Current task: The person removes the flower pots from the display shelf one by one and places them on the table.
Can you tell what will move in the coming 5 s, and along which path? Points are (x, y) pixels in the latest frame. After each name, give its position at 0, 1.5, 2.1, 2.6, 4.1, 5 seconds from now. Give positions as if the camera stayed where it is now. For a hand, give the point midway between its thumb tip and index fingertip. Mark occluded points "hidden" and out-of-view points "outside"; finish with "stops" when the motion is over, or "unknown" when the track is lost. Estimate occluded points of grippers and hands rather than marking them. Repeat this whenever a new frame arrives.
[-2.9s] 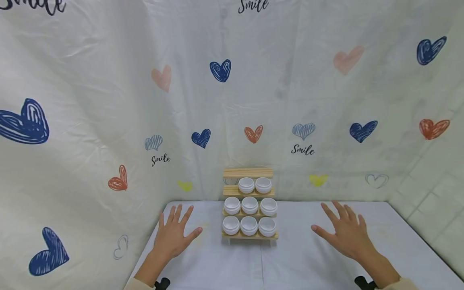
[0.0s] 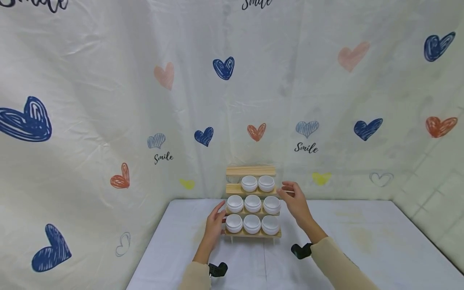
small white flower pot: (266, 184) (266, 183) (266, 183) (268, 184) (286, 189) (296, 195)
right hand: (286, 186) (273, 182) (273, 182) (275, 183) (292, 187) (302, 195)

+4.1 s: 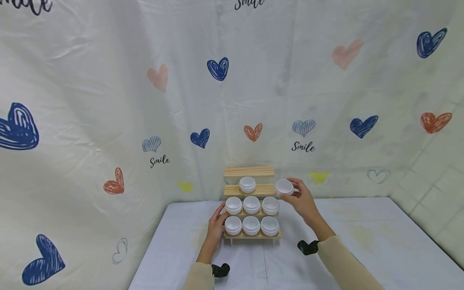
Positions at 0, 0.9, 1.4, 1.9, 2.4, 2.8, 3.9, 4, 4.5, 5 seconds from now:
small white flower pot: (284, 188) (294, 195) (295, 200) (294, 204) (292, 206) (291, 205) stops
right hand: (290, 187) (300, 195) (301, 200) (300, 205) (299, 207) stops

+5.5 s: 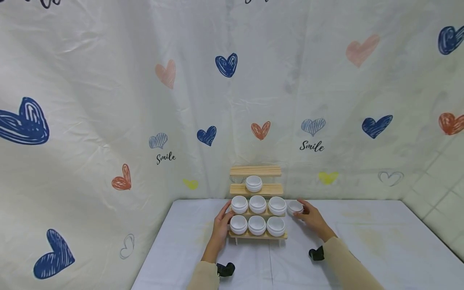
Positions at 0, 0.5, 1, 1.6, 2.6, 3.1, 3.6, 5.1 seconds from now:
right hand: (302, 208) (304, 208) (311, 209) (309, 199) (282, 179) (270, 182) (264, 182) (261, 183)

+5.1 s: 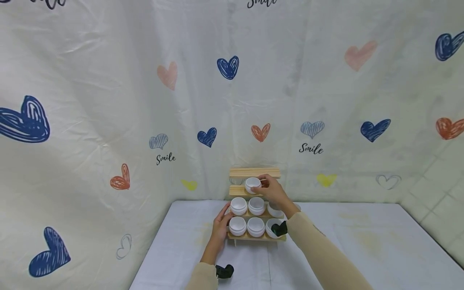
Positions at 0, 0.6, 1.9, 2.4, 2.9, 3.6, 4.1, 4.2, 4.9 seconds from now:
small white flower pot: (252, 185) (253, 185) (261, 182) (264, 184) (272, 185) (283, 189) (289, 193) (291, 194) (298, 200)
right hand: (261, 184) (261, 184) (268, 181) (272, 183) (280, 184) (289, 188) (295, 192) (298, 193) (305, 197)

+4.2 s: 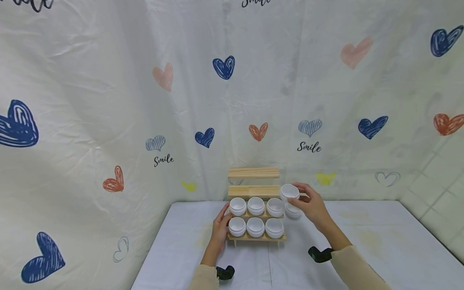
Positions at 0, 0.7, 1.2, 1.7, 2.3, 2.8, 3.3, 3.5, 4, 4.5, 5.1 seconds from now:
small white flower pot: (289, 193) (297, 199) (302, 204) (306, 206) (312, 206) (313, 207) (312, 208) stops
right hand: (296, 192) (304, 196) (308, 202) (312, 205) (319, 206) stops

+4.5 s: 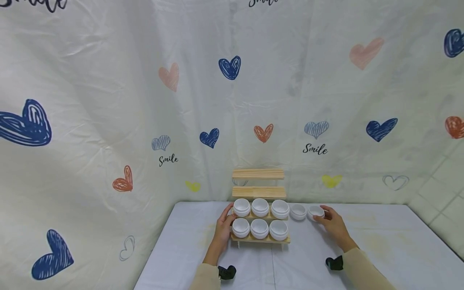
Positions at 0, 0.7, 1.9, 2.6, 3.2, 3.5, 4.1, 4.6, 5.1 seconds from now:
right hand: (324, 212) (324, 211) (325, 212) (333, 213) (333, 215) (325, 212) (309, 208) (298, 208) (293, 209)

